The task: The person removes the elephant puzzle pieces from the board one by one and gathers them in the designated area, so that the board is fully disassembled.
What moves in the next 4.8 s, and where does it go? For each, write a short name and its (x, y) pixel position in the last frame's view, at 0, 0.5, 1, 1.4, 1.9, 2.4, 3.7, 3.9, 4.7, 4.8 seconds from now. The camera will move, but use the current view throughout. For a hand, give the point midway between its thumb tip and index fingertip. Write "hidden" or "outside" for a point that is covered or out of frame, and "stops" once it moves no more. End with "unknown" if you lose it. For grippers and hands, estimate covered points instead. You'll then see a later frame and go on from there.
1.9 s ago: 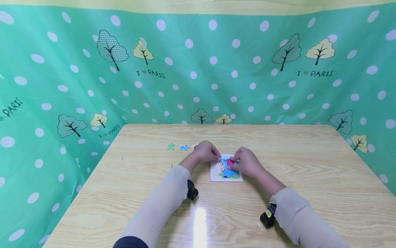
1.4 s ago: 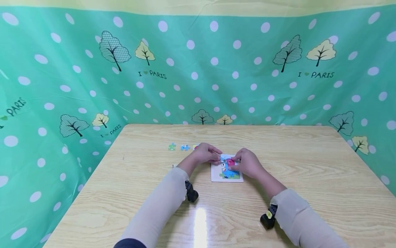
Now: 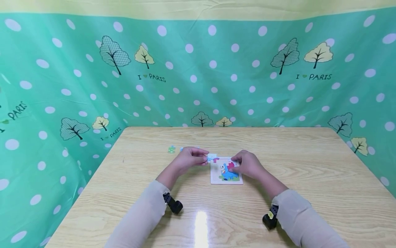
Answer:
pale blue puzzle piece with pink tab: (212, 158) (200, 156) (195, 160) (194, 162) (196, 160) (196, 160) hidden hidden (194, 161) (194, 161)
left hand: (205, 158) (194, 156) (188, 159) (187, 162) (189, 161) (188, 161) (214, 168) (218, 167) (222, 171) (222, 171)

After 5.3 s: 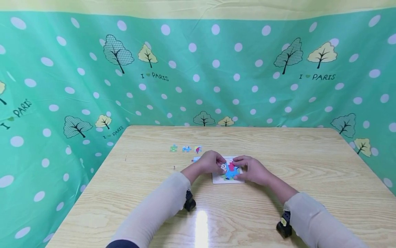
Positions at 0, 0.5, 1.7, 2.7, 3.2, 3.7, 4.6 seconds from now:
blue puzzle piece with elephant eye: (225, 167) (226, 166) (220, 163) (203, 161) (190, 159) (183, 160) (185, 161)
left hand: (224, 170) (224, 169) (216, 160) (199, 160) (184, 158) (178, 157) (180, 157)

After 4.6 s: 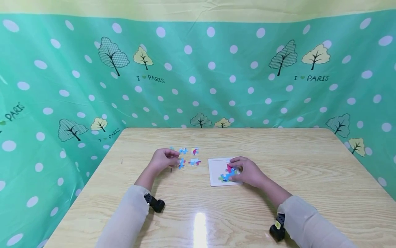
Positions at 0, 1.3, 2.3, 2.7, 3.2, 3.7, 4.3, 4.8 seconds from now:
left hand: (177, 159) (201, 167) (220, 179) (221, 180) (221, 181) (223, 181) (220, 178) (213, 172)

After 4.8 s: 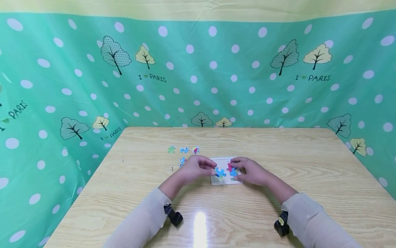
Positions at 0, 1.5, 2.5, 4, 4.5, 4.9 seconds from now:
blue and green puzzle piece: (220, 174) (185, 163) (167, 161) stops
left hand: (214, 171) (178, 162) (160, 163) (166, 160) (176, 161) (189, 162)

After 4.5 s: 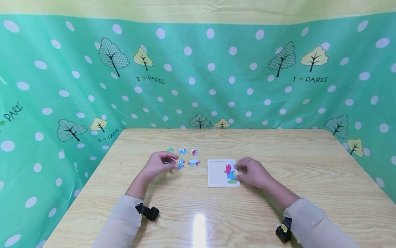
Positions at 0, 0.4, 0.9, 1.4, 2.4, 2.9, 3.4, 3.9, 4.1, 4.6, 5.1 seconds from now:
left hand: (175, 163) (187, 163) (206, 162) (218, 159) (222, 164) (224, 169) (224, 169) (224, 168) (226, 168) (226, 163) (227, 161)

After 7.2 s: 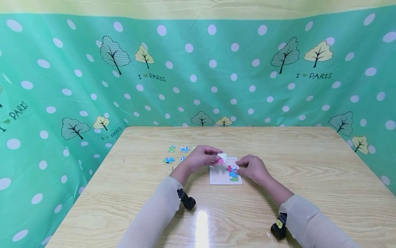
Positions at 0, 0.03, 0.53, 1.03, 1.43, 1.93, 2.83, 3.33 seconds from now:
white and pink corner puzzle piece: (222, 159) (221, 159) (214, 160) (205, 164) (199, 171) (196, 173) stops
left hand: (219, 156) (219, 156) (211, 157) (201, 163) (196, 170) (192, 172) (200, 169) (218, 167)

